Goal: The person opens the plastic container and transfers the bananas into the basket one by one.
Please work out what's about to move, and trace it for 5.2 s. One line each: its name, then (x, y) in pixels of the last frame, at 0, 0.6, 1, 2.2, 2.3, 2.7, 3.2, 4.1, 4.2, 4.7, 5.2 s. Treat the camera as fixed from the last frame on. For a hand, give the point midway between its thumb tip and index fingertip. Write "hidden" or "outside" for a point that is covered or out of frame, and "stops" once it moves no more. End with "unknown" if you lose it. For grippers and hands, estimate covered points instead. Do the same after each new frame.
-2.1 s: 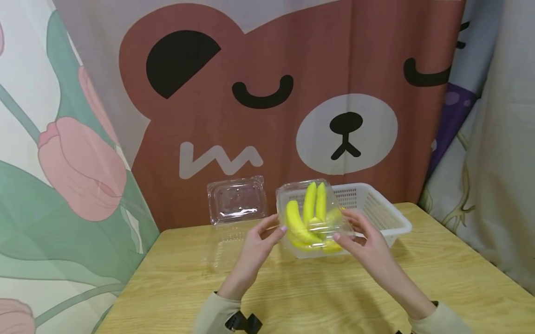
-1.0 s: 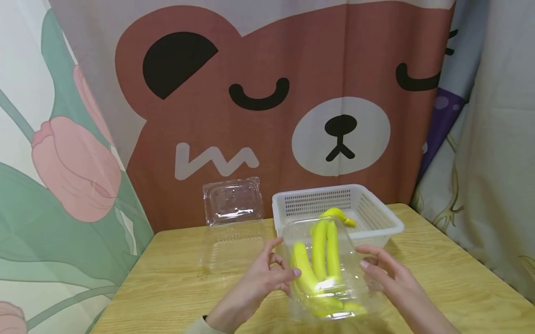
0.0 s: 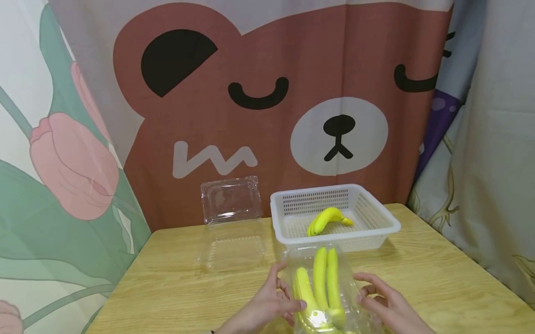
clear plastic clamshell container: (326, 293) (325, 296) (325, 297) (321, 295) (321, 295) (322, 294) (322, 294) (321, 292) (322, 290) (331, 289) (341, 291)
left hand: (298, 283) (299, 286) (298, 287) (296, 298) stops
right hand: (359, 286) (357, 292) (357, 292) (331, 317) (330, 317) (317, 315) (303, 316) (320, 292) (325, 292) (353, 287) (386, 275)

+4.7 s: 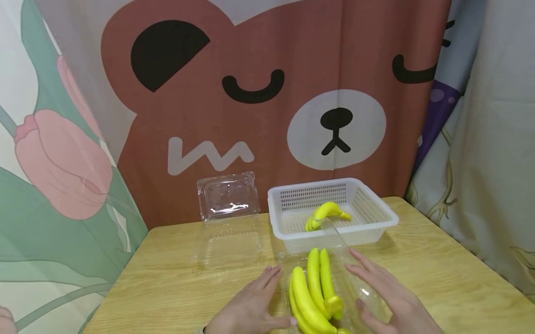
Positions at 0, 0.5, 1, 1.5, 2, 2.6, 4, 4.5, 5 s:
clear plastic clamshell container: (329, 286) (339, 288) (345, 289) (345, 289) (344, 289) (342, 286) stops
yellow banana bunch: (320, 277) (320, 277) (320, 277) (320, 277) (318, 274) (315, 269) (312, 269) stops
right hand: (351, 284) (385, 271) (418, 275) unknown

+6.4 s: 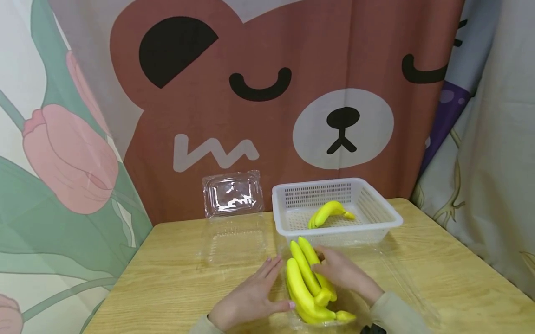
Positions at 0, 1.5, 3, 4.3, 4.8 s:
yellow banana bunch: (311, 266) (318, 253) (310, 194) (300, 216) (299, 214)
right hand: (312, 260) (316, 240) (311, 186) (300, 202) (297, 204)

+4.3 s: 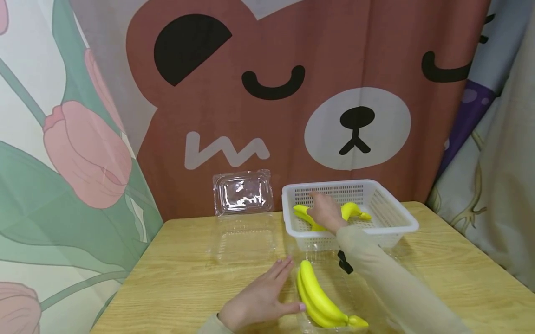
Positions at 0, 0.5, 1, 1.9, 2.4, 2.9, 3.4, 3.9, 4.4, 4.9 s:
yellow banana bunch: (318, 302) (318, 302) (318, 302) (318, 302) (318, 302) (314, 301) (313, 299) (312, 292) (312, 282) (311, 269)
right hand: (311, 203) (307, 205) (299, 213) (302, 251) (308, 272) (313, 288) (313, 288) (313, 282) (313, 275) (312, 265)

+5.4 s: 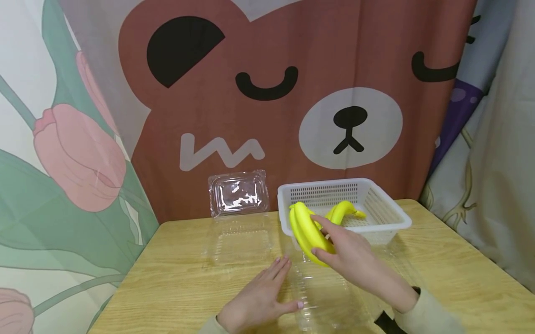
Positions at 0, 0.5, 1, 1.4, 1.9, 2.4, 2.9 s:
yellow banana bunch: (309, 236) (308, 206) (308, 198) (308, 203) (312, 207) (313, 210) (321, 218)
right hand: (313, 235) (314, 207) (312, 195) (309, 196) (313, 199) (314, 202) unknown

